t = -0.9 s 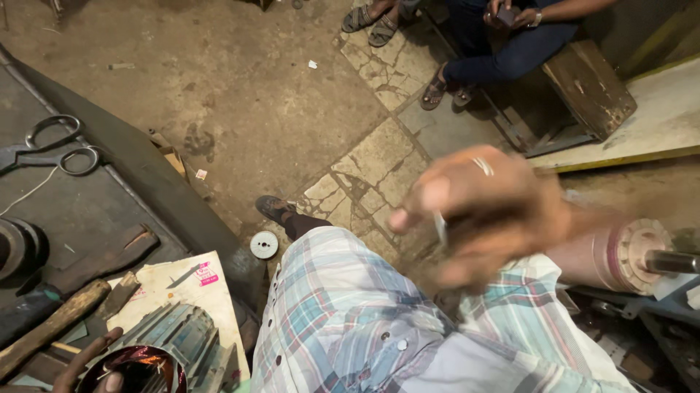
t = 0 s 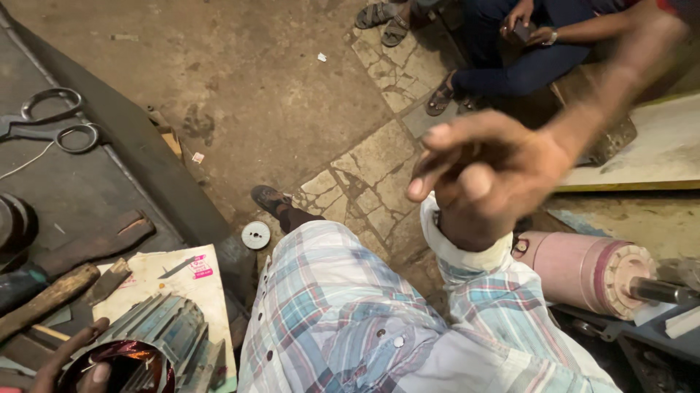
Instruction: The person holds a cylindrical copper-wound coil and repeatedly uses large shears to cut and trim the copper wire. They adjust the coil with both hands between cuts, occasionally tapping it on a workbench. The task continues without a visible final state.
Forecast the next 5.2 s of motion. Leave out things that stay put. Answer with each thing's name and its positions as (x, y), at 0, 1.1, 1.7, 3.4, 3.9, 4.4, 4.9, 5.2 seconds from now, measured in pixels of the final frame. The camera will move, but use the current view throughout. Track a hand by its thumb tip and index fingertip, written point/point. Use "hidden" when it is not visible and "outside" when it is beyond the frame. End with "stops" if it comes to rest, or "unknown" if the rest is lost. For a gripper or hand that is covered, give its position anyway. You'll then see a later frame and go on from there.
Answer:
copper-wound motor stator in finned housing: (137, 351) (117, 382) outside outside outside outside outside outside
large steel shears: (9, 128) hidden hidden hidden (203, 267) (207, 328) (227, 264) (224, 269)
left hand: (105, 346)/(95, 317) outside outside outside outside outside outside outside
right hand: (467, 181)/(644, 76) (183, 359)/(137, 333) (196, 331)/(154, 345) unknown

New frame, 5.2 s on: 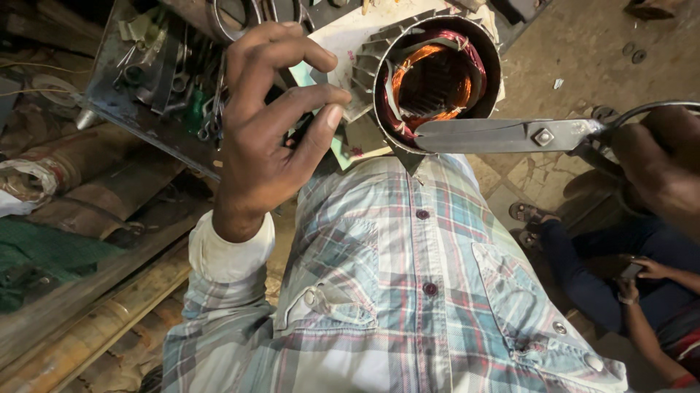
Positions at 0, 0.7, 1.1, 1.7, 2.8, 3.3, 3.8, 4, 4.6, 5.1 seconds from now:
copper-wound motor stator in finned housing: (432, 82) (438, 79) (441, 78) (451, 83) (447, 68) (425, 75) (418, 80) (417, 79) (420, 72) (423, 74)
large steel shears: (542, 136) (589, 126) (536, 147) (569, 159) (533, 182) (504, 178) (508, 170) (511, 168) (562, 217) (520, 232)
left hand: (335, 111)/(337, 101) (416, 182)/(423, 147) (409, 167)/(424, 122) (415, 77)/(431, 4) (484, 57)/(505, 38) (435, 4)/outside (416, 19)/(464, 6) (418, 18)/(464, 4) (428, 41)/(476, 16) (416, 97)/(471, 71)
right hand: (586, 183)/(612, 145) (569, 206)/(618, 152) (492, 205)/(524, 173) (528, 211)/(516, 135) (494, 241)/(550, 222) (467, 248)/(530, 262) (487, 254)/(529, 247) (475, 244)/(531, 258) (494, 262)/(538, 240) (491, 235)/(476, 251)

